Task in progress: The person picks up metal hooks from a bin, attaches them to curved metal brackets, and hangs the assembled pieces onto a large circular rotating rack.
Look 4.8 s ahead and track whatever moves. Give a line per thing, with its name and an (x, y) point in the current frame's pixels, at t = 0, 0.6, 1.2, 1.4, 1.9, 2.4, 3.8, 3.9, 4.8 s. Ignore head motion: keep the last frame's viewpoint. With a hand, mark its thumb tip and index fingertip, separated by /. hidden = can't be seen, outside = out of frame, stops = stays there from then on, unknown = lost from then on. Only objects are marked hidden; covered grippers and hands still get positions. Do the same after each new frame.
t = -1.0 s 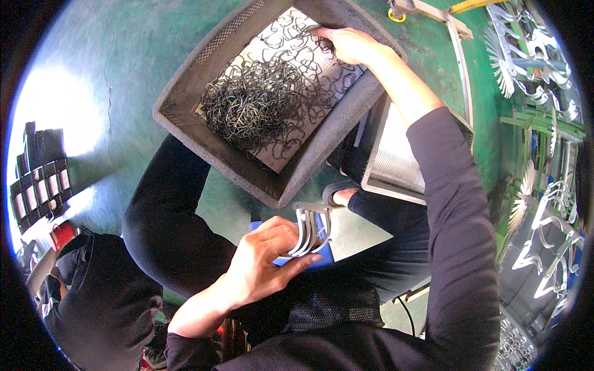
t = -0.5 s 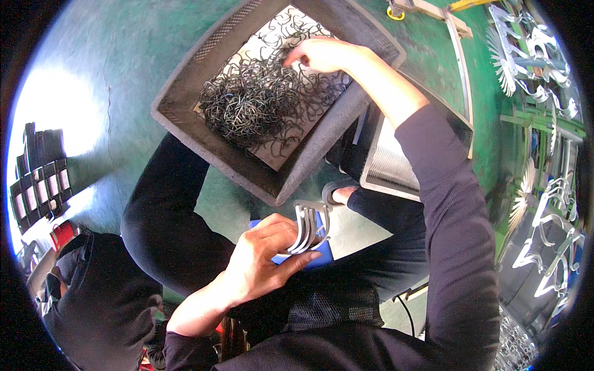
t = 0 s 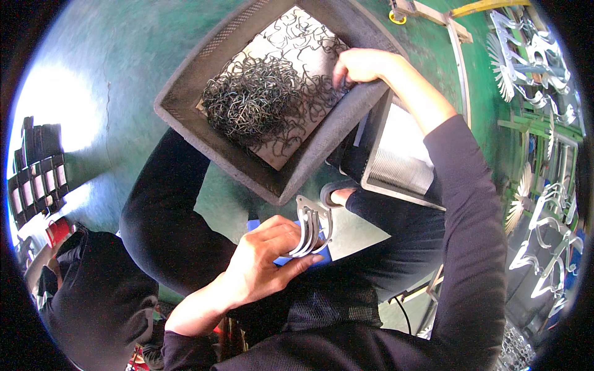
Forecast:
bunch of curved metal brackets: (310, 230) (312, 231) (309, 232) (309, 233) (305, 231) (300, 234) (304, 233) (303, 234) (309, 251)
left hand: (316, 260)/(310, 246) (316, 264)/(312, 249) (314, 265)/(308, 249) (314, 265)/(308, 249) (311, 263)/(305, 246) (309, 263)/(304, 246) (311, 267)/(304, 251) (311, 268)/(304, 251) (319, 274)/(313, 260)
right hand: (348, 79)/(331, 81) (335, 76)/(316, 47) (349, 65)/(335, 39) (356, 59)/(331, 38) (341, 36)/(313, 32) (368, 31)/(352, 30) (283, 45)/(285, 43) (284, 46)/(287, 44) (386, 241)/(402, 211)

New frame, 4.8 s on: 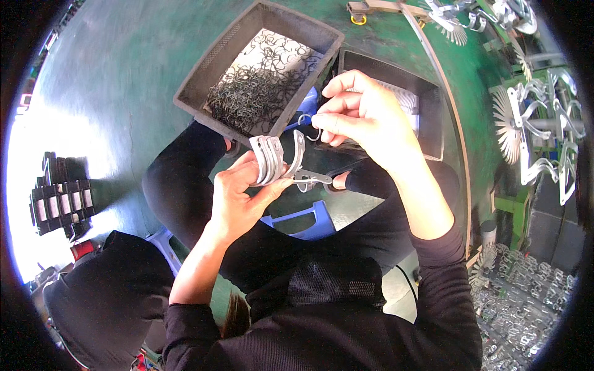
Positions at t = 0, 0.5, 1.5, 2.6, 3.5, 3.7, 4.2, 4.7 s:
bunch of curved metal brackets: (275, 160) (296, 176) (254, 150) (291, 178) (300, 180) stops
tangled clump of metal hooks: hidden hidden hidden (226, 93) (278, 43) (268, 37) (269, 36) (236, 75)
small metal S-hook: (309, 126) (311, 139) (311, 176) hidden hidden hidden hidden hidden
left hand: (289, 184)/(281, 171) (298, 194)/(296, 181) (273, 174)/(270, 153) (281, 206)/(289, 183) (287, 206)/(293, 184) unknown
right hand: (318, 120)/(326, 99) (324, 136)/(335, 126) (313, 180)/(327, 175) (251, 93)/(238, 77) (298, 42)/(289, 28) (288, 34)/(277, 21) (284, 27)/(276, 13) (243, 77)/(239, 62)

